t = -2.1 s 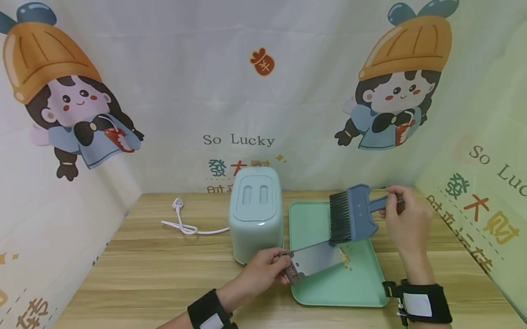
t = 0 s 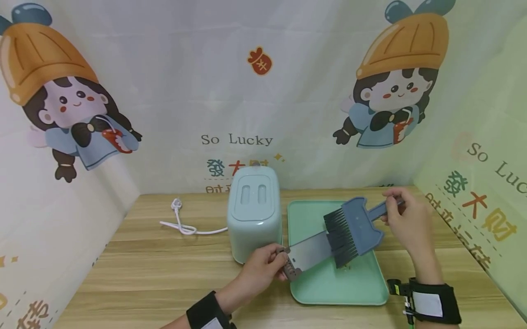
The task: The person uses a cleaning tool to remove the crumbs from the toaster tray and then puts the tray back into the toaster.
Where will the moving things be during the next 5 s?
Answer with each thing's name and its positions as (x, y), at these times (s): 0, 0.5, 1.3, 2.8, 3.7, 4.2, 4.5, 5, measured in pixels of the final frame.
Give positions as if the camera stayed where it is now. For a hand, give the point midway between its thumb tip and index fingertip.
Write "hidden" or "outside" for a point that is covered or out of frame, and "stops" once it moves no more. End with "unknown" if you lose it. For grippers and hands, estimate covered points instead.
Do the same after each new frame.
blue hand brush: (361, 226) (363, 222) (363, 227) (370, 231) (362, 222) (365, 229) (376, 239) (380, 243)

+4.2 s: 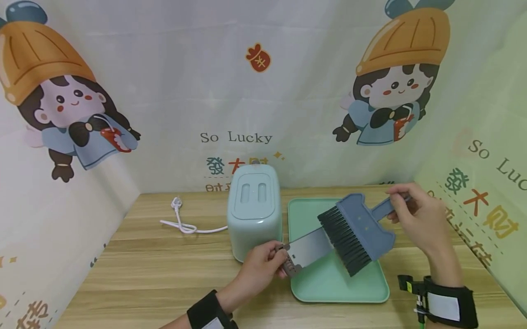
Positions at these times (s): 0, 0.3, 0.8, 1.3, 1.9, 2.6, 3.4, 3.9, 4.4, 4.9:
blue hand brush: (364, 227) (375, 237) (379, 241) (361, 211) (369, 198) (362, 204) (363, 208) (364, 206) (342, 222) (375, 204)
right hand: (374, 192) (380, 197) (380, 197) (377, 185) (387, 181) (376, 183) (375, 185) (375, 184) (355, 191) (395, 179)

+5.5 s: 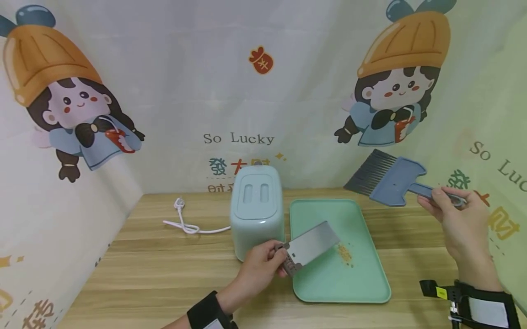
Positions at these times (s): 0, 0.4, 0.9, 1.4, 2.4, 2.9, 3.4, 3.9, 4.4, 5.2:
blue hand brush: (395, 181) (421, 185) (422, 210) (419, 221) (418, 229) stops
metal toaster crumb tray: (310, 246) (309, 246) (309, 246) (309, 245) (309, 247) (310, 246) (310, 243) (309, 235) (311, 236) (305, 273)
left hand: (280, 244) (279, 245) (279, 244) (279, 244) (279, 245) (280, 245) (279, 244) (281, 239) (283, 243) (241, 177)
right hand: (417, 188) (433, 193) (426, 213) (415, 225) (417, 241) (415, 245) (375, 232) (298, 247) (294, 249) (299, 288)

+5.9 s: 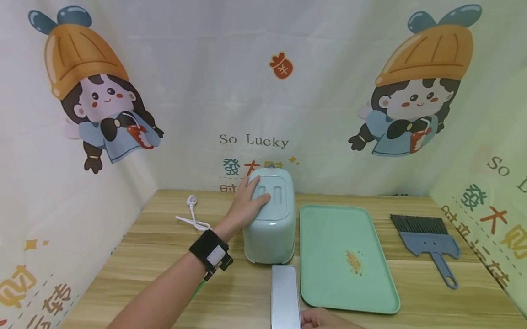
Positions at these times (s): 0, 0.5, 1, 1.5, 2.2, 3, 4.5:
metal toaster crumb tray: (285, 304) (267, 300) (266, 286) (266, 278) (266, 274) stops
right hand: (287, 319) (271, 317) (265, 299) (264, 283) (267, 269) (268, 263) (283, 246)

